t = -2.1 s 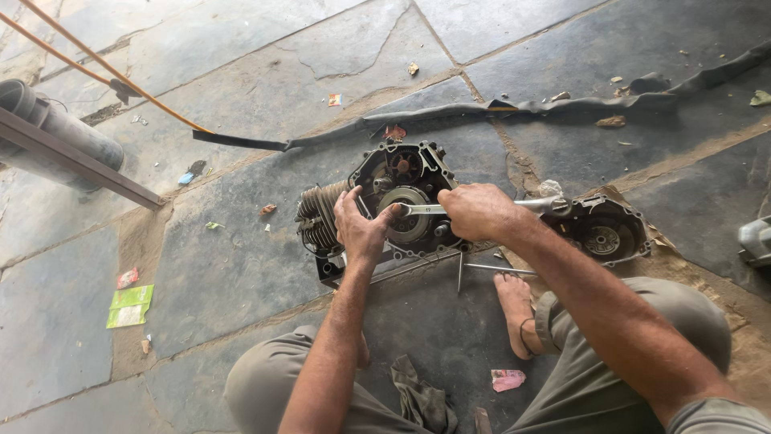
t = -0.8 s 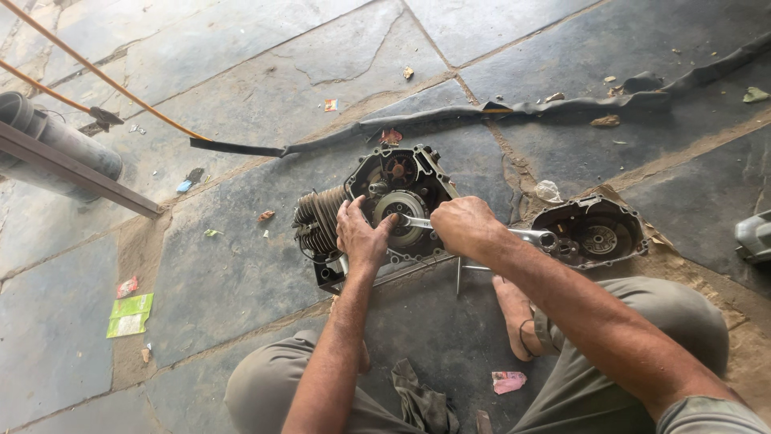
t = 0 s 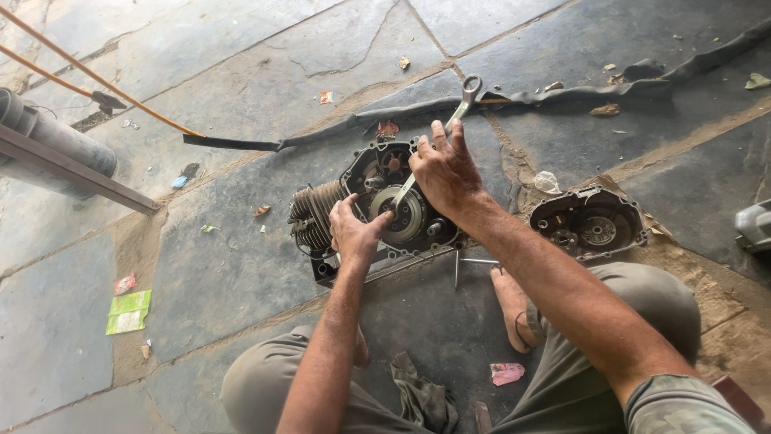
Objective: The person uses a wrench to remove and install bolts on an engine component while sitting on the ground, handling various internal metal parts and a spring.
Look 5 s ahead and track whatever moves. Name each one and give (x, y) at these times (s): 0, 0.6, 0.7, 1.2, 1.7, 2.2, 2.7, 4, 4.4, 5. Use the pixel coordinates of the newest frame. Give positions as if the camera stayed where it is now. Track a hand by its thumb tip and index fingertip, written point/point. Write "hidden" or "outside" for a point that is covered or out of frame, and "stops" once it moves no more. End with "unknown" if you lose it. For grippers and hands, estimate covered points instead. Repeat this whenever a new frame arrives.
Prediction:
long steel ring wrench: (434, 146) (432, 146) (437, 148) (477, 225) (463, 165) (430, 141) (477, 224) (439, 147) (477, 227) (461, 166)
right hand: (422, 163)/(422, 161) (419, 169)/(419, 161) (425, 170)/(424, 161) (453, 232)/(452, 228) (438, 186)/(441, 189) (419, 167)/(419, 162) (451, 228)/(452, 223) (425, 165)/(425, 163) (455, 234)/(455, 233) (436, 187)/(439, 188)

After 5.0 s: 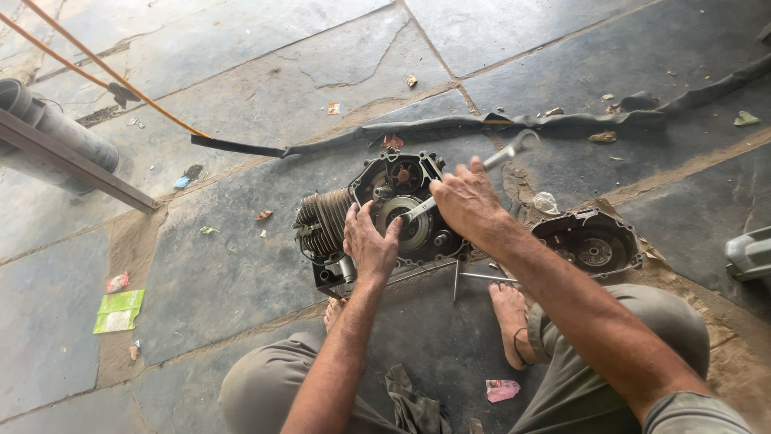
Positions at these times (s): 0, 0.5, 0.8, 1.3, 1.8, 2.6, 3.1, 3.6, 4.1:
long steel ring wrench: (469, 178) (445, 156) (481, 235) (482, 226) (453, 162) (480, 236) (481, 201) (443, 156) (480, 237)
right hand: (444, 197)/(446, 198) (428, 179)/(429, 174) (456, 231)/(454, 229) (461, 234)/(458, 235) (436, 187)/(434, 188) (454, 243)/(455, 237) (457, 225)/(456, 222) (425, 182)/(427, 177) (454, 245)/(454, 242)

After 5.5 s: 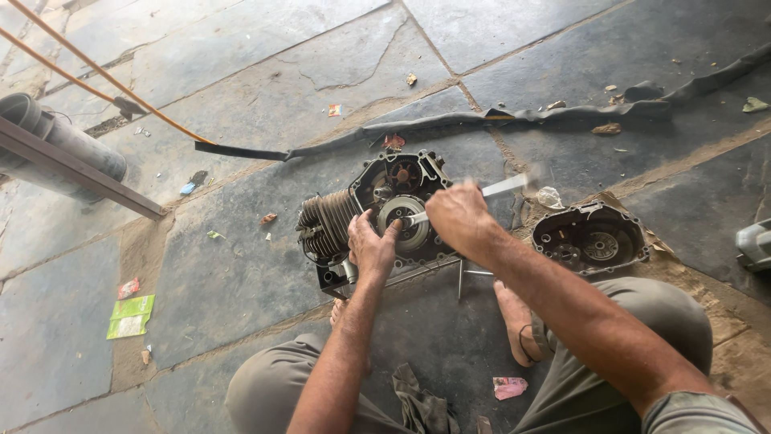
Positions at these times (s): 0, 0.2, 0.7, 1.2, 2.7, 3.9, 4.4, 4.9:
long steel ring wrench: (472, 198) (480, 237) (473, 183) (435, 154) (437, 158) (453, 176) (449, 164) (480, 237)
right hand: (448, 219)/(452, 213) (455, 247)/(454, 240) (445, 205)/(447, 207) (421, 180)/(421, 173) (425, 179)/(425, 173) (438, 199)/(441, 197) (438, 182)/(441, 178) (462, 245)/(462, 244)

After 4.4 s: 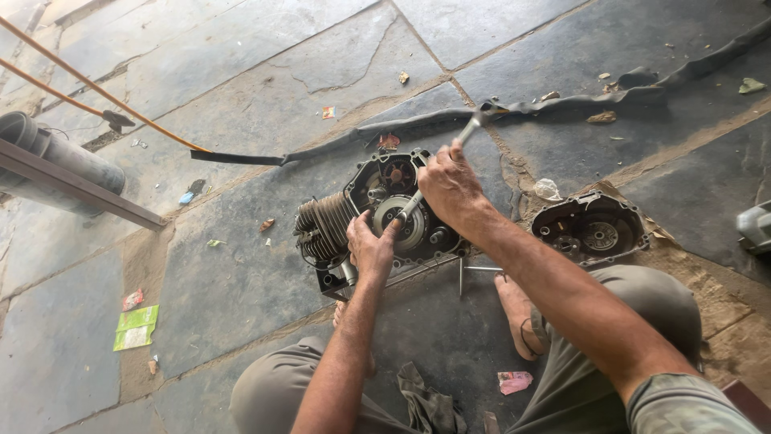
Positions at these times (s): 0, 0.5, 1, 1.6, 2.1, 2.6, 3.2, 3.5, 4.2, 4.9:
long steel ring wrench: (446, 163) (480, 234) (473, 226) (480, 231) (432, 156) (446, 164) (471, 196) (483, 234) (481, 226) (439, 157)
right hand: (436, 181)/(438, 177) (462, 243)/(461, 242) (453, 235)/(456, 238) (461, 238)/(462, 238) (418, 183)/(419, 173) (432, 185)/(430, 182) (460, 215)/(464, 214) (461, 241)/(461, 239) (465, 239)/(467, 237) (428, 176)/(424, 164)

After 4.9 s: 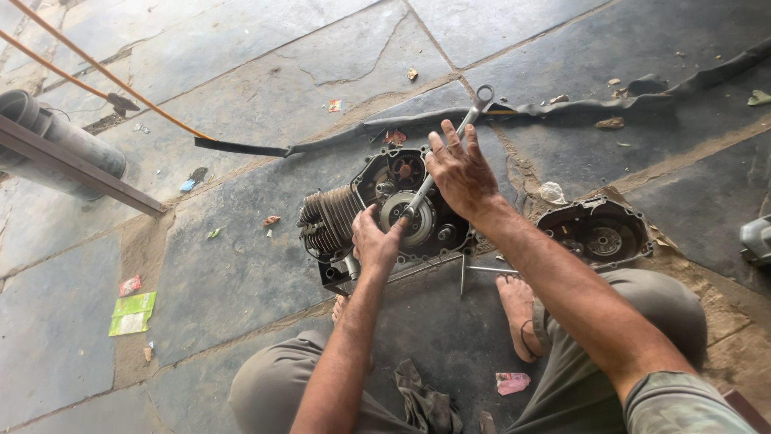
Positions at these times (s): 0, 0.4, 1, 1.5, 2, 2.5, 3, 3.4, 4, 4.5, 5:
long steel ring wrench: (448, 153) (489, 224) (480, 187) (441, 149) (486, 227) (460, 165) (433, 149) (481, 229) (474, 176) (431, 150) (437, 155)
right hand: (436, 171)/(432, 160) (469, 236)/(469, 231) (452, 195)/(459, 203) (431, 166)/(429, 162) (458, 236)/(457, 233) (440, 187)/(442, 188) (423, 176)/(422, 167) (452, 232)/(454, 228) (444, 193)/(446, 201) (418, 170)/(422, 171) (423, 176)/(424, 173)

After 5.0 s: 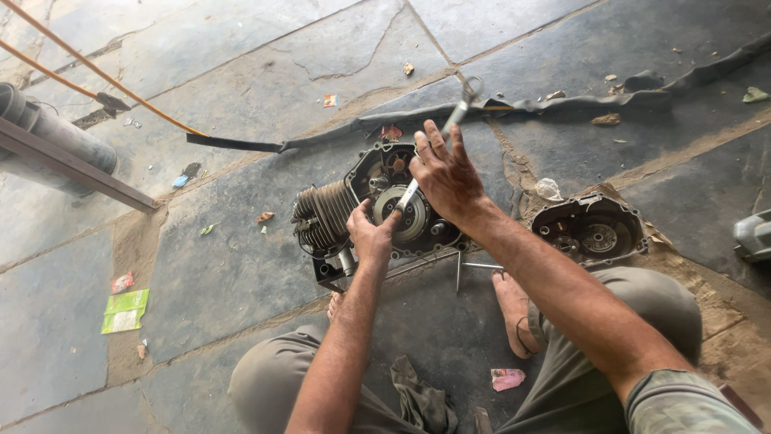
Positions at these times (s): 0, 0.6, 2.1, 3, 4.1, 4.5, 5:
long steel ring wrench: (436, 148) (482, 215) (481, 232) (428, 145) (469, 183) (481, 222) (434, 148)
right hand: (422, 170)/(423, 167) (460, 221)/(459, 219) (455, 234)/(456, 230) (412, 174)/(414, 172) (451, 202)/(454, 200) (459, 230)/(455, 228) (418, 176)/(421, 173)

